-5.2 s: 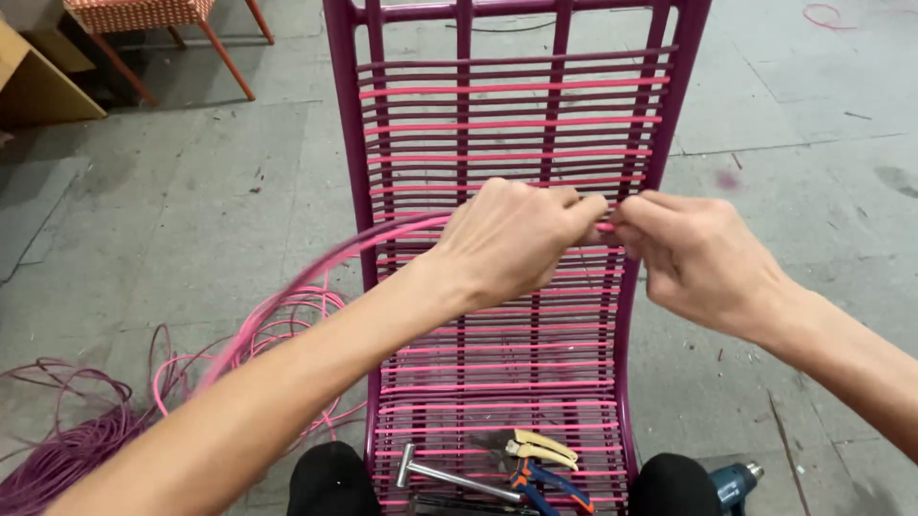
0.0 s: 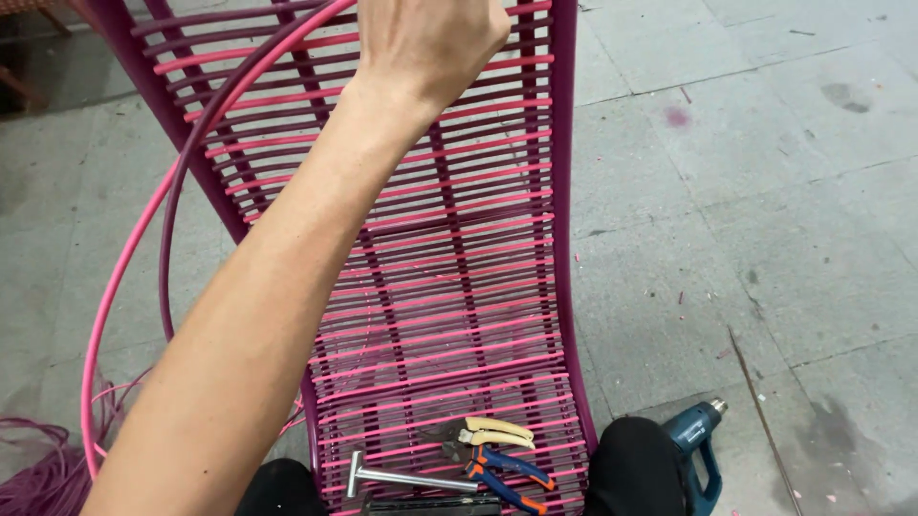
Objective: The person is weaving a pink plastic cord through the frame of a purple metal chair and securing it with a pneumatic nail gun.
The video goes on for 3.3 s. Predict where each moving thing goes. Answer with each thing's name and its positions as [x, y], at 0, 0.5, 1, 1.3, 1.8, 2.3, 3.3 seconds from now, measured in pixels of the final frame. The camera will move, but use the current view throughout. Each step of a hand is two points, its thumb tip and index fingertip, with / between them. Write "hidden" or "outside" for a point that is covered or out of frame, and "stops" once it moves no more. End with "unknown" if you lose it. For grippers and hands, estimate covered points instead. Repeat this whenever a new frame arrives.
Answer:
pink plastic cord: hidden [252, 97] [278, 67] [293, 59] [312, 53] [316, 49] [295, 72]
purple plastic cord: hidden [197, 147] [210, 120] [226, 99] [245, 81] [250, 74] [216, 127]
gray and yellow pneumatic nail gun: [430, 509] [469, 453] [503, 404] [652, 235] [619, 228] [618, 221] [553, 229]

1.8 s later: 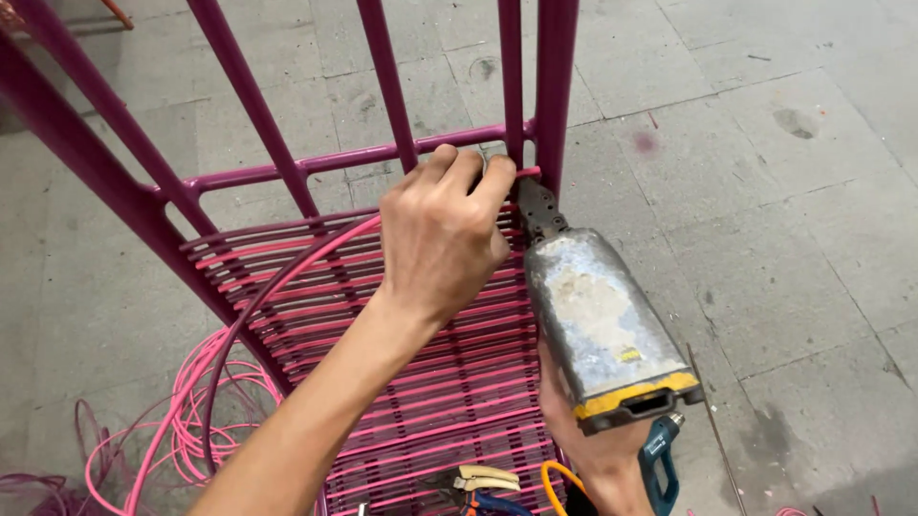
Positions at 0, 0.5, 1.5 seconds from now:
pink plastic cord: [337, 242] [341, 238] [322, 259]
purple plastic cord: [280, 278] [284, 271] [254, 316]
gray and yellow pneumatic nail gun: [600, 322] [599, 321] [542, 325]
left hand: [471, 193]/[497, 167] [472, 193]/[496, 168] [489, 197]/[490, 191]
right hand: [546, 338]/[551, 319] [550, 335]/[554, 314] [534, 411]/[539, 386]

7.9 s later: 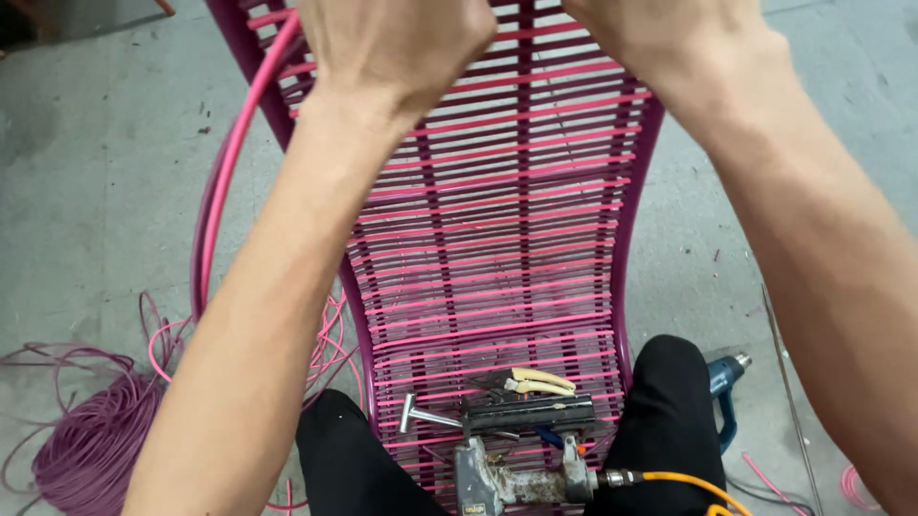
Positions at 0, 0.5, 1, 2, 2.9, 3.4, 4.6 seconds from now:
pink plastic cord: hidden hidden [263, 33] [281, 15] [248, 75] [267, 66] [218, 139]
purple plastic cord: hidden hidden [251, 70] [266, 53] [225, 105] [237, 97] [168, 217]
gray and yellow pneumatic nail gun: [519, 462] [519, 462] [519, 462] hidden [624, 219] [615, 219] [460, 460]

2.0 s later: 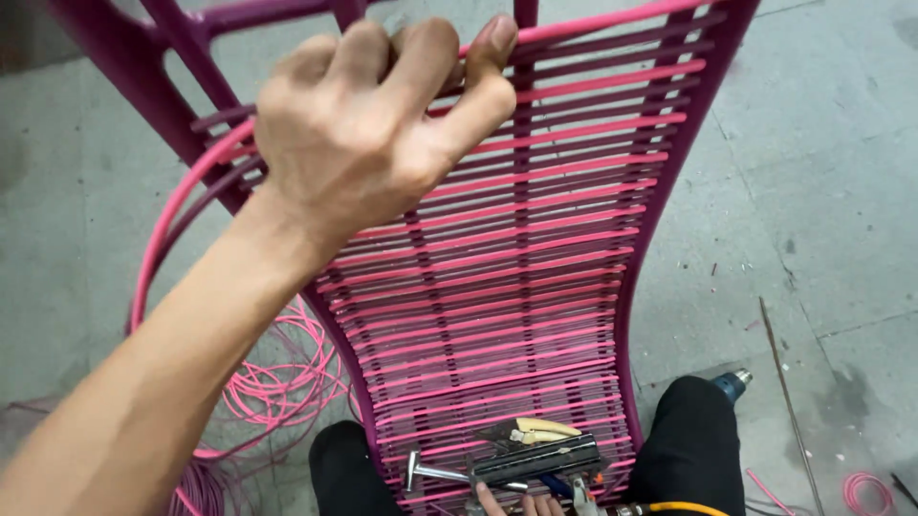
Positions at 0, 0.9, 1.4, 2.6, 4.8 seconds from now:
pink plastic cord: [208, 161] [181, 213] [204, 197] [155, 277] hidden
purple plastic cord: [194, 209] [154, 254] [169, 240] [103, 370] hidden
gray and yellow pneumatic nail gun: hidden [630, 295] [620, 296] outside outside
left hand: [468, 34]/[449, 71] [446, 105]/[433, 117] [440, 99]/[437, 118] [359, 120]/[349, 108] unknown

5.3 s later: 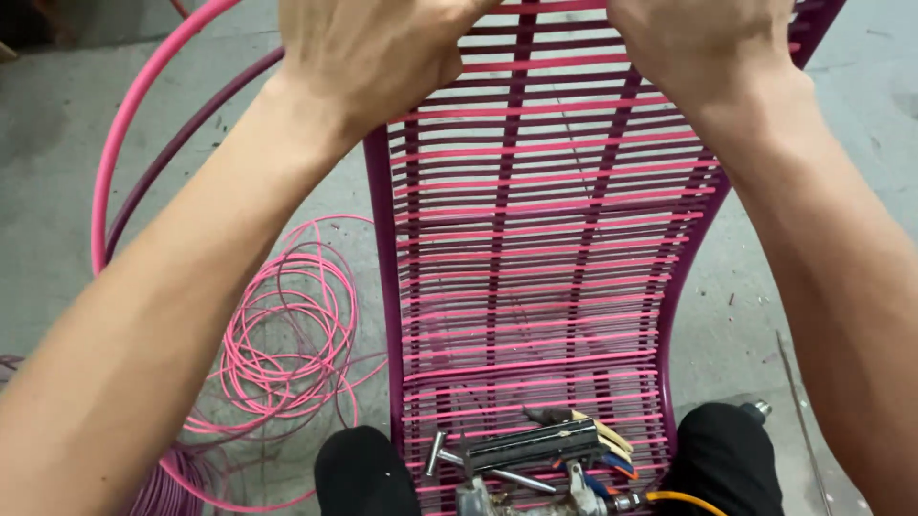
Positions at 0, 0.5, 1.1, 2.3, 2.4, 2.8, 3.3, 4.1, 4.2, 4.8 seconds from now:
pink plastic cord: hidden outside [209, 20] [195, 36] [196, 36] [209, 33] [199, 47] [258, 94] [256, 92] [309, 49]
purple plastic cord: hidden [153, 105] [187, 111] [162, 98] [162, 99] [173, 95] [163, 137] [239, 100] [237, 97] [133, 212]
gray and yellow pneumatic nail gun: [528, 480] [528, 480] [526, 465] [589, 188] [588, 182] [581, 185] [555, 230] [498, 503] [497, 501] [512, 494]

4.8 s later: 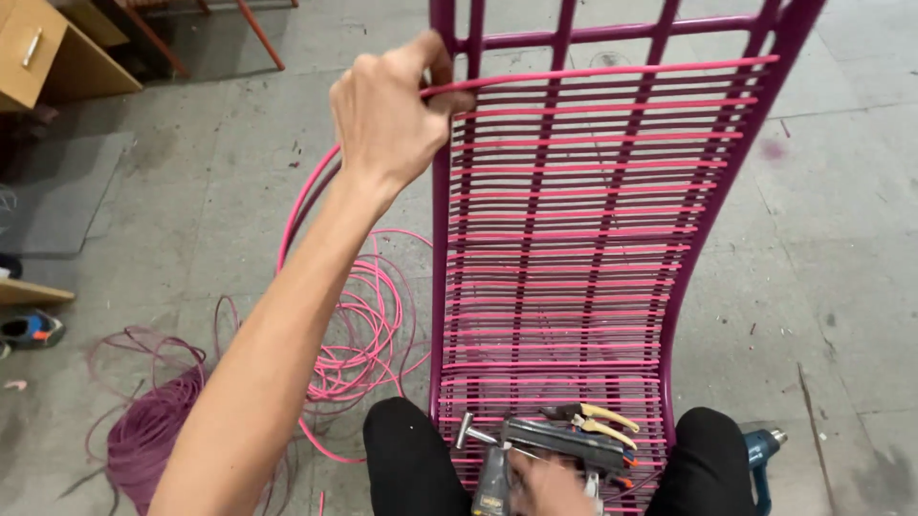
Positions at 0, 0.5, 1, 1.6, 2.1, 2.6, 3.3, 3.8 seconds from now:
pink plastic cord: [430, 92] [420, 77] [330, 139] [284, 100] [295, 94] [306, 95] [302, 124] [299, 130]
purple plastic cord: [316, 189] [305, 196] [292, 216] [296, 130] [310, 123] [323, 120] [309, 154] [301, 155]
gray and yellow pneumatic nail gun: [542, 470] [549, 455] [549, 455] [549, 455] [549, 455] [560, 448] [538, 328] [534, 193]
left hand: [469, 94]/[441, 82] [459, 81]/[428, 57] [429, 77]/[455, 35] [425, 75]/[467, 43] [428, 68]/[463, 51] [426, 67]/[459, 51] [445, 79]/[457, 64] [448, 85]/[444, 86]
right hand: [522, 491]/[514, 443] [532, 57]/[499, 60] [533, 50]/[494, 44] [574, 83]/[554, 95] [548, 54]/[557, 69] [556, 470]/[526, 451] [526, 349]/[521, 313] [486, 228]/[498, 206]

